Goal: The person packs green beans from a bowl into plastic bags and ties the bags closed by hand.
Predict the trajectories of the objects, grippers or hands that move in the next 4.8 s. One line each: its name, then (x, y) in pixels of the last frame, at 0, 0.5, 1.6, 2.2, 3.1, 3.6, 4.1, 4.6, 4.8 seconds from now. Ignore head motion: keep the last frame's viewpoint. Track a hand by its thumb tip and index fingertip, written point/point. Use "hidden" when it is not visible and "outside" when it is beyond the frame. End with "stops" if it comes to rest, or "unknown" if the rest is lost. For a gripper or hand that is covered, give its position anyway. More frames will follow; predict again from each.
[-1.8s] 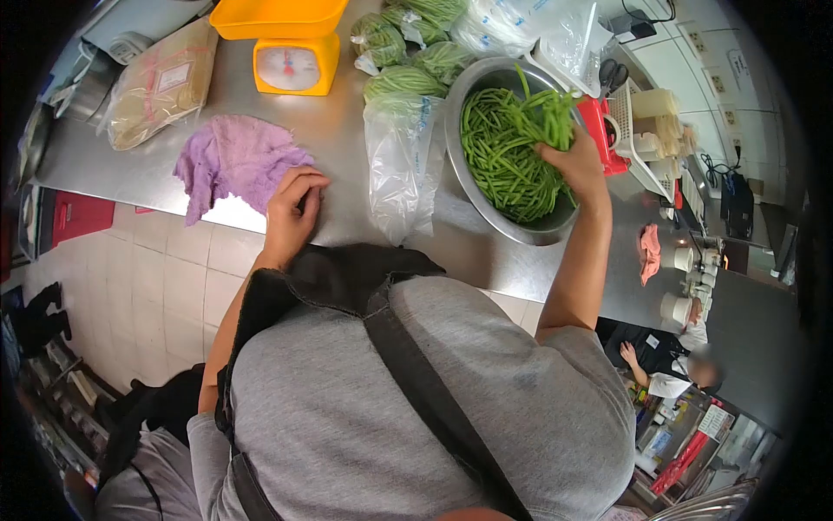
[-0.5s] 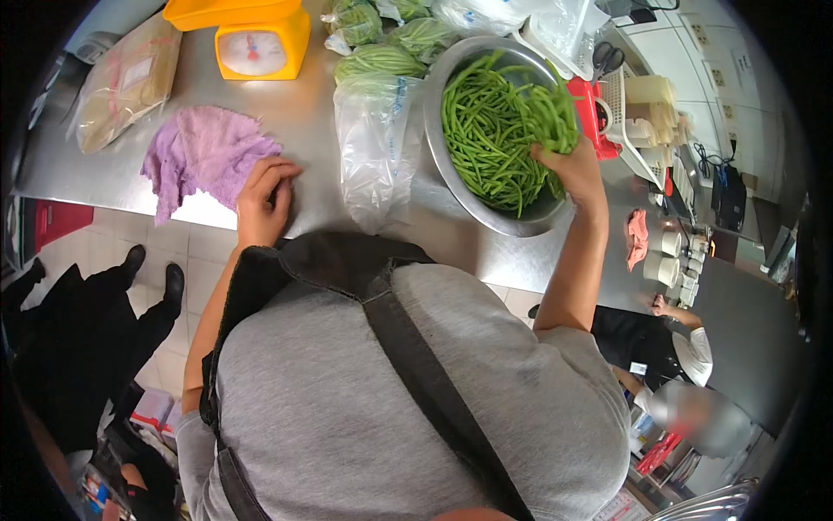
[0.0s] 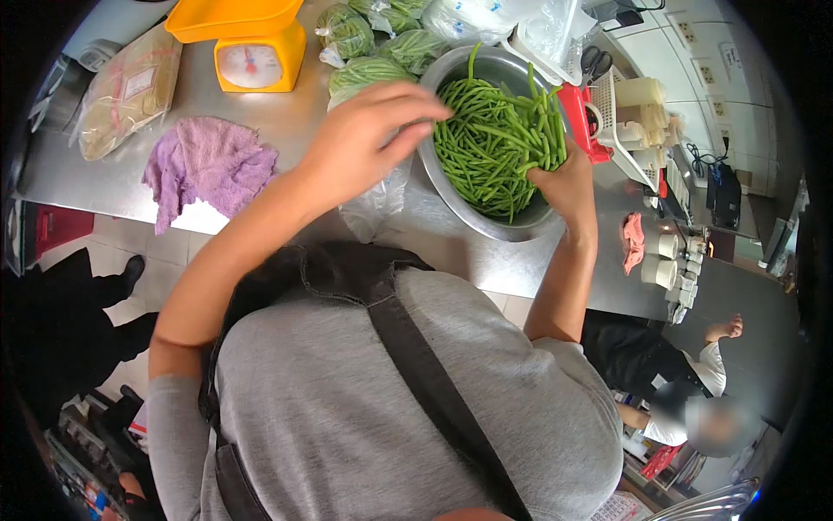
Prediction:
bunch of green beans: (544, 133) (538, 136) (575, 127) (561, 131) (569, 125) (556, 131) (464, 173) (388, 204) (377, 212)
left hand: (417, 125)/(442, 110) (501, 75)/(507, 74) (549, 121)/(558, 102) (569, 82)/(565, 89) (550, 130)/(537, 118) (534, 126)/(530, 117) (476, 31)/(537, 81) (381, 92)/(422, 122) (361, 103)/(410, 123)
right hand: (527, 166)/(534, 134) (513, 165)/(519, 149) (544, 121)/(556, 105) (535, 125)/(542, 114) (532, 116)/(543, 102) (548, 119)/(547, 109) (483, 178)/(426, 141) (433, 219)/(343, 197) (425, 231)/(339, 215)

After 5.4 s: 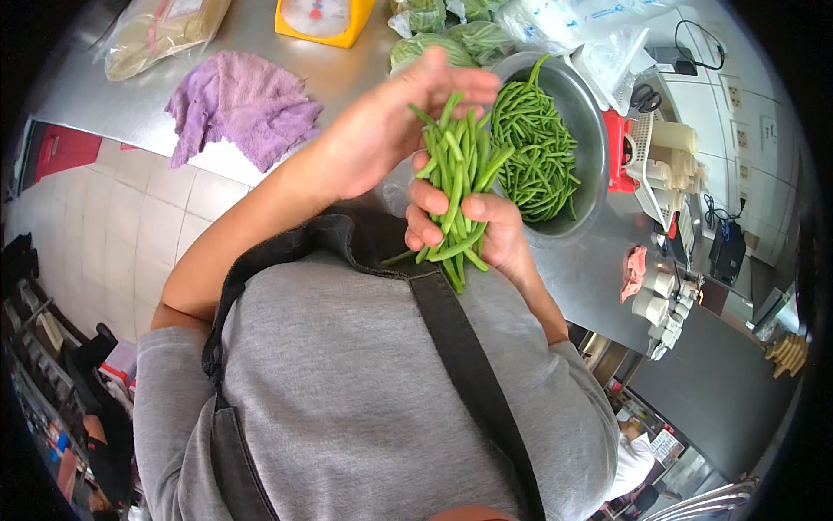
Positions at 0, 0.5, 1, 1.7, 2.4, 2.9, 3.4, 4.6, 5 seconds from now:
bunch of green beans: (456, 189) (416, 145) (366, 100) (330, 117) (334, 123) (291, 159) (288, 178) (347, 198) (332, 184)
single green bean: hidden hidden hidden (393, 129) (359, 102) (335, 85) (321, 81) (320, 150) hidden
left hand: (433, 52)/(490, 94) (464, 150)/(454, 129) (371, 46)/(378, 60) (345, 75)/(351, 83) (343, 86)/(356, 76) (300, 141)/(308, 123) (304, 174)/(303, 140) (372, 236)/(391, 190) (357, 190)/(377, 152)
right hand: (477, 204)/(416, 166) (387, 177)/(386, 134) (393, 136)/(373, 105) (459, 104)/(447, 69) (393, 101)/(379, 87) (347, 171)/(344, 166) (340, 92)/(336, 79) (319, 138)/(330, 141) (392, 5)/(389, 6)

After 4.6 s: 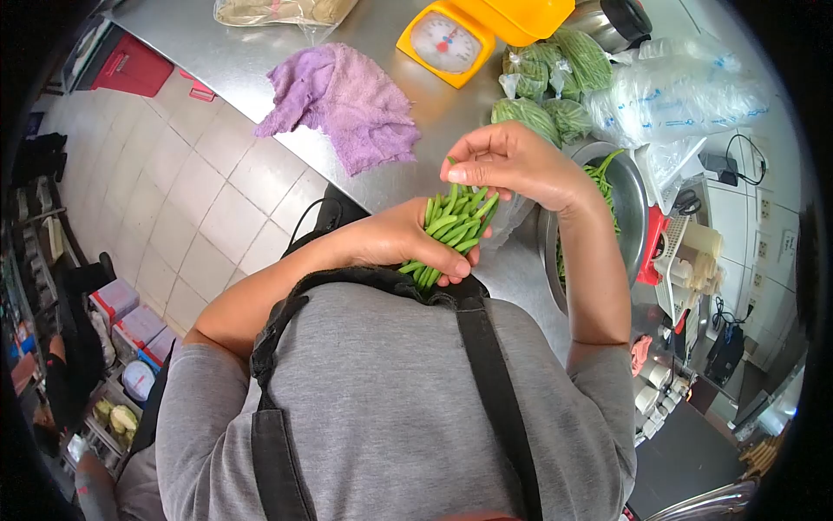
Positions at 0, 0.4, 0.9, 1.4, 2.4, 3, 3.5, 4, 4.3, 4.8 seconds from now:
clear plastic bag: (510, 211) (510, 211) (510, 211) (510, 211) (510, 211) (510, 211) (455, 168) (443, 131) (443, 148) (438, 153)
bunch of green beans: (449, 232) (436, 214) (441, 186) (451, 271) (448, 199) (412, 156) (392, 170) (376, 211) (395, 183) (429, 153)
left hand: (467, 273)/(486, 237) (463, 229)/(479, 199) (461, 175)/(475, 159) (455, 255)/(485, 257) (474, 181)/(471, 164) (429, 131)/(431, 128) (435, 175)/(430, 153) (404, 189)/(406, 191) (416, 161)/(423, 159) (443, 138)/(447, 135)
right hand: (450, 172)/(450, 177) (545, 84)/(540, 83) (484, 240)/(494, 192) (452, 242)/(441, 223) (505, 189)/(507, 173) (526, 114)/(521, 145) (466, 174)/(444, 133) (426, 213)/(378, 174) (426, 220)/(370, 183) (401, 227)/(364, 182)

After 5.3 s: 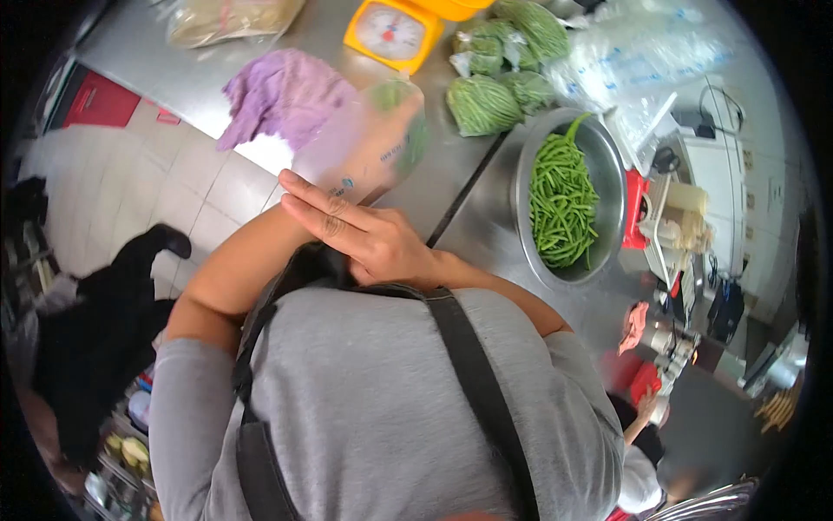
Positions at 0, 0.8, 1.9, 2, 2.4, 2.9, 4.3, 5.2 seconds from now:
clear plastic bag: (364, 141) (461, 134) stops
bunch of green beans: (397, 124) (434, 150) stops
bunch of green beans: hidden hidden hidden hidden hidden (571, 171) (619, 206) (634, 234)
left hand: (400, 140)/(411, 95) (415, 76)/(434, 40) (246, 128)/(254, 108) (251, 127)/(257, 106) (253, 131)/(260, 111) (249, 144)/(255, 125) (279, 121)/(288, 105) (562, 237)/(606, 207)
right hand: (334, 232)/(288, 197) (531, 232)/(541, 167) (589, 212)/(609, 168) (606, 218)/(625, 175) (612, 213)/(620, 174) (544, 192)/(557, 146) (620, 211)/(632, 191) (620, 229)/(614, 197)

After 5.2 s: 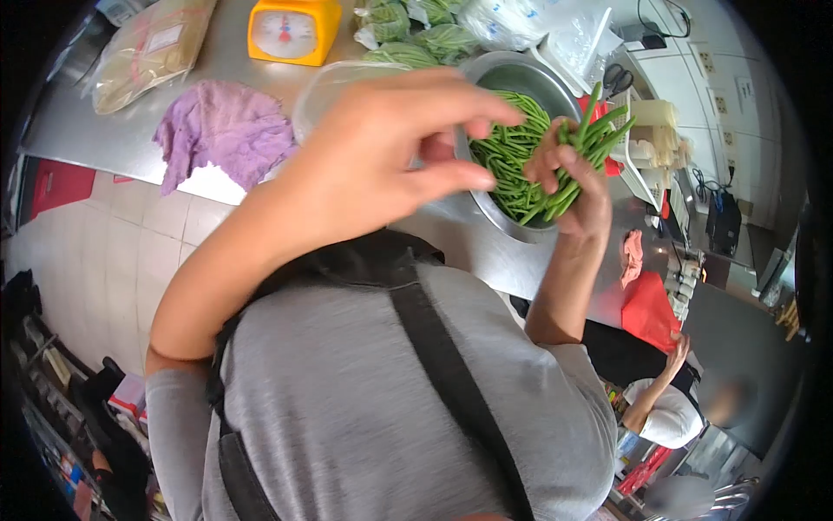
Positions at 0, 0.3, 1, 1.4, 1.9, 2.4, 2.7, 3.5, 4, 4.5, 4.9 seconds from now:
clear plastic bag: (325, 94) (325, 94) (325, 94) (325, 94) (325, 94) (325, 94) (325, 94) (325, 94) (325, 94) (378, 156) (319, 129)
bunch of green beans: (582, 154) (441, 160) (313, 213) (317, 247) (298, 212) (253, 206) (263, 198) (276, 203) (263, 179) (395, 89) (372, 141)
left hand: (473, 176)/(513, 127) (429, 100)/(443, 71) (179, 131)/(256, 100) (270, 188)/(322, 190) (240, 199)/(239, 162) (236, 169)/(245, 177) (250, 168)/(259, 159) (211, 171)/(275, 166) (260, 150)/(261, 140) (415, 115)/(422, 82) (344, 145)/(360, 134)
right hand: (562, 153)/(549, 120) (417, 178)/(385, 142) (291, 246)/(261, 224) (323, 267)/(273, 251) (282, 244)/(255, 225) (336, 228)/(305, 229) (391, 271)/(365, 261) (282, 202)/(277, 186) (342, 180)/(321, 161) (398, 131)/(389, 82) (369, 146)/(307, 83)

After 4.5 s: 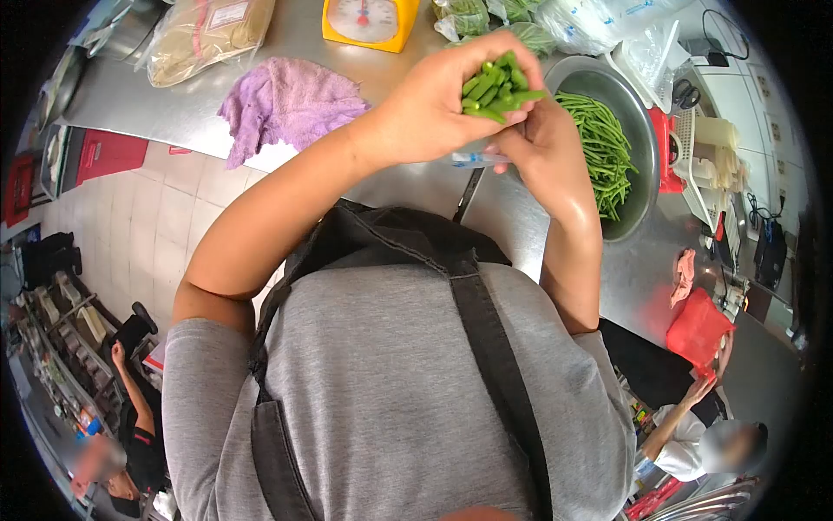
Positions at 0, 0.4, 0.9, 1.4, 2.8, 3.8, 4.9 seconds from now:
clear plastic bag: (471, 154) (422, 122) (439, 122) outside outside hidden hidden
bunch of green beans: (496, 90) (453, 134) (431, 120) (466, 26) outside hidden hidden
small bunch of green beans: hidden hidden hidden hidden hidden (660, 153) (512, 174)
left hand: (518, 120)/(528, 88) (425, 135)/(441, 126) (303, 15)/outside (285, 116)/(290, 105) (282, 116)/(286, 107) (287, 113)/(295, 101) (461, 105)/(478, 71)
right hand: (494, 132)/(485, 80) (472, 145)/(413, 73) (447, 151)/(472, 64) outside (562, 133)/(563, 103) (659, 129)/(658, 121) (505, 138)/(467, 123)

